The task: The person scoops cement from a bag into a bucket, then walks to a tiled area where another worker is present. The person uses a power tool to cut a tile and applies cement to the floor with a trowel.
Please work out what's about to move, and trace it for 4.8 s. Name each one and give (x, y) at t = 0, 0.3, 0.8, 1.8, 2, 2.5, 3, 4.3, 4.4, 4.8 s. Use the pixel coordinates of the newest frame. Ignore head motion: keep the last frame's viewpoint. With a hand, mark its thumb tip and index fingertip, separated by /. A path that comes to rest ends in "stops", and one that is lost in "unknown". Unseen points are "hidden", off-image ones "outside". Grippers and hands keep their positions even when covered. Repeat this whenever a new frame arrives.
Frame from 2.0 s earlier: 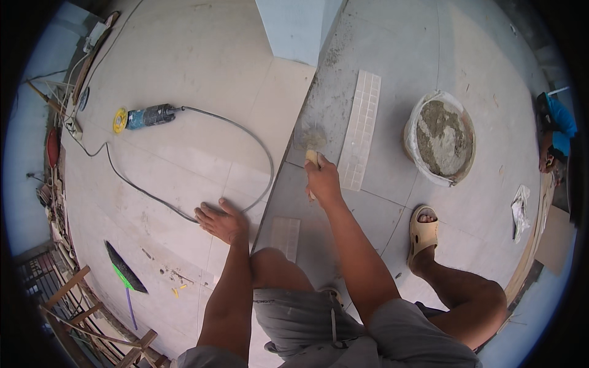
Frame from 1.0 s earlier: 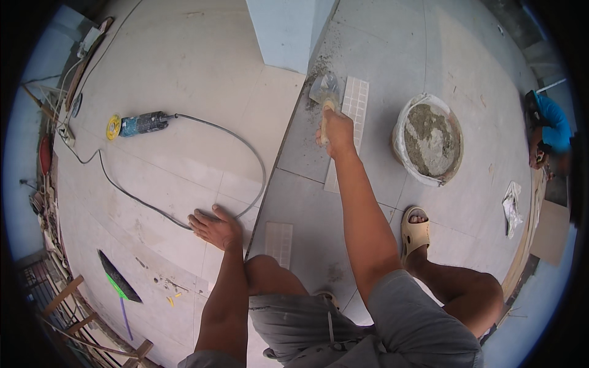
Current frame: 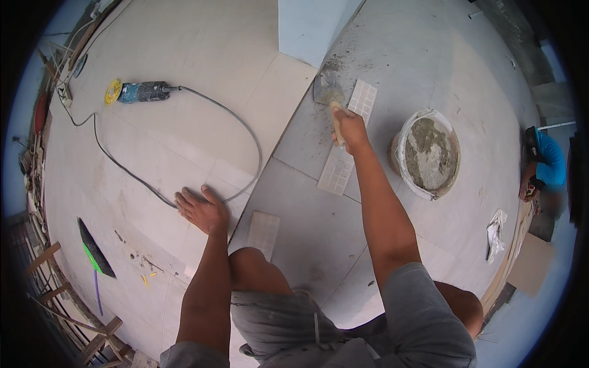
wooden-handled trowel: (333, 103) (344, 95) (356, 71) (356, 71) (356, 71) hidden hidden hidden hidden hidden
left hand: (202, 189)/(180, 191) (201, 192)/(180, 194) (204, 205)/(181, 198) outside/(178, 365) (43, 255)/(90, 271) (70, 101)/(74, 126) outside unknown
right hand: (334, 113)/(329, 117) (350, 98)/(345, 100) (353, 307)/(355, 295) unknown

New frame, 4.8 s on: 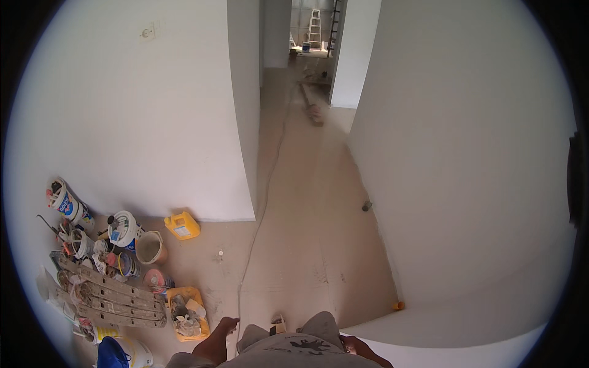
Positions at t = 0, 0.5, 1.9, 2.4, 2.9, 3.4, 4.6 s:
left hand: (235, 320)/(233, 323) (262, 240)/(259, 246) (281, 139)/(281, 143) (274, 91)/(271, 96) (274, 103)/(275, 109) (248, 78)/(247, 83) (242, 79)/(245, 83)
right hand: (331, 338)/(332, 340) (346, 245)/(347, 249) (336, 131)/(336, 133) (316, 108)/(316, 111) (297, 80)/(297, 81) (282, 80)/(282, 82) (215, 97)/(215, 97)

